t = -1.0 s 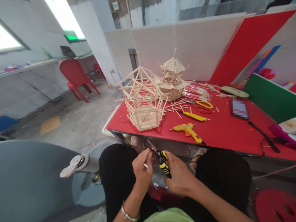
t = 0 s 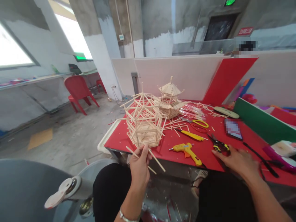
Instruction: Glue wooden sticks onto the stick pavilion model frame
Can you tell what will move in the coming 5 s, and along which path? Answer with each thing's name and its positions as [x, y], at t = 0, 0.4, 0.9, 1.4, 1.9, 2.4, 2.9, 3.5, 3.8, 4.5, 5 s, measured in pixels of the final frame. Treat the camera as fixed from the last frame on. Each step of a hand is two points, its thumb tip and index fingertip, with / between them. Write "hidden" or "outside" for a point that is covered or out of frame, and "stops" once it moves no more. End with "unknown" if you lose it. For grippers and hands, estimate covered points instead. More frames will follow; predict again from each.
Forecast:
yellow and black snips: [196, 164] [217, 148] stops
yellow hot glue gun: [186, 149] [186, 149] [186, 149] [186, 149] [186, 149] [186, 149] [186, 149] [186, 149] [186, 149] [188, 146] [192, 134]
short wooden stick: [157, 160] [152, 142] [147, 136] stops
long wooden stick: [141, 160] [135, 152] [134, 151] [133, 150] [133, 150] [132, 150] [133, 150] [138, 149] [138, 148] [138, 149] [136, 151]
left hand: [148, 146]/[147, 147] [141, 138]/[139, 140] [138, 136]/[138, 139] [138, 136]/[138, 138] [138, 136]/[138, 138] [137, 137]/[138, 138] [137, 136]/[138, 138] [143, 135]/[145, 141] [142, 135]/[145, 140] [142, 135]/[144, 138] [140, 137]/[144, 140]

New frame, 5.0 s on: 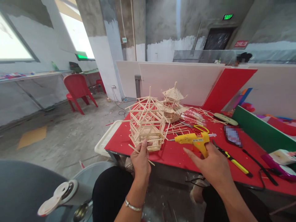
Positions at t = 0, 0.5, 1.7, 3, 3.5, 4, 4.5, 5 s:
yellow hot glue gun: [198, 140] [190, 136] [189, 136] [167, 139] [192, 131] [200, 153] [196, 151] [196, 151]
short wooden stick: [152, 141] hidden [149, 146] [149, 150] [153, 146] [153, 144] [152, 142] [151, 142]
long wooden stick: [142, 155] hidden [138, 161] [146, 158] [144, 156] [141, 155] [139, 154] [139, 154]
right hand: [188, 149]/[199, 148] [189, 145]/[195, 140] [189, 144]/[193, 140] [171, 146]/[172, 139] [183, 141]/[190, 140] [200, 156]/[204, 160] [161, 152]/[158, 151] [156, 143]/[154, 148]

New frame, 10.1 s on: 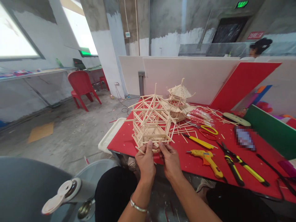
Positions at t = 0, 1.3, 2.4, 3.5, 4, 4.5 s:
long wooden stick: [146, 155] [146, 156] [141, 175] [175, 169] [172, 178] [168, 164]
left hand: [152, 142]/[155, 148] [152, 142]/[155, 148] [142, 165]/[146, 161] [179, 172]/[177, 171] [126, 140]/[127, 136] unknown
right hand: [160, 142]/[158, 146] [160, 143]/[159, 147] [150, 183]/[144, 177] [192, 173]/[184, 168] [178, 159]/[175, 162] [174, 150]/[174, 153]

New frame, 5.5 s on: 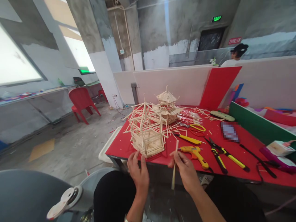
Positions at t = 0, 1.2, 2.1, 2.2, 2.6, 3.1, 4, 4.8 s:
long wooden stick: [175, 165] [157, 150] [146, 150] stops
left hand: [145, 156]/[143, 152] [147, 153]/[146, 153] [145, 151]/[146, 151] [145, 151]/[145, 151] [145, 151]/[145, 150] [144, 151]/[144, 151] [143, 151]/[144, 151] [143, 150]/[143, 151]
right hand: [174, 153]/[170, 155] [175, 147]/[176, 143] [163, 140]/[164, 142] stops

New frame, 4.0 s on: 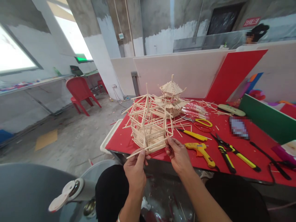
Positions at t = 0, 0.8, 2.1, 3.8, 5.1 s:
yellow and black snips: [225, 148] [225, 148] [225, 148] [248, 150] [172, 172]
long wooden stick: [148, 148] [147, 147] [159, 154] [174, 147] [169, 154]
left hand: [145, 151]/[145, 150] [144, 149]/[144, 149] [153, 159]/[153, 158] [173, 152]/[173, 155] [164, 159]/[165, 168]
right hand: [168, 138]/[168, 140] [168, 138]/[168, 140] [156, 158]/[155, 161] [251, 146]/[242, 148] [176, 192]/[166, 162]

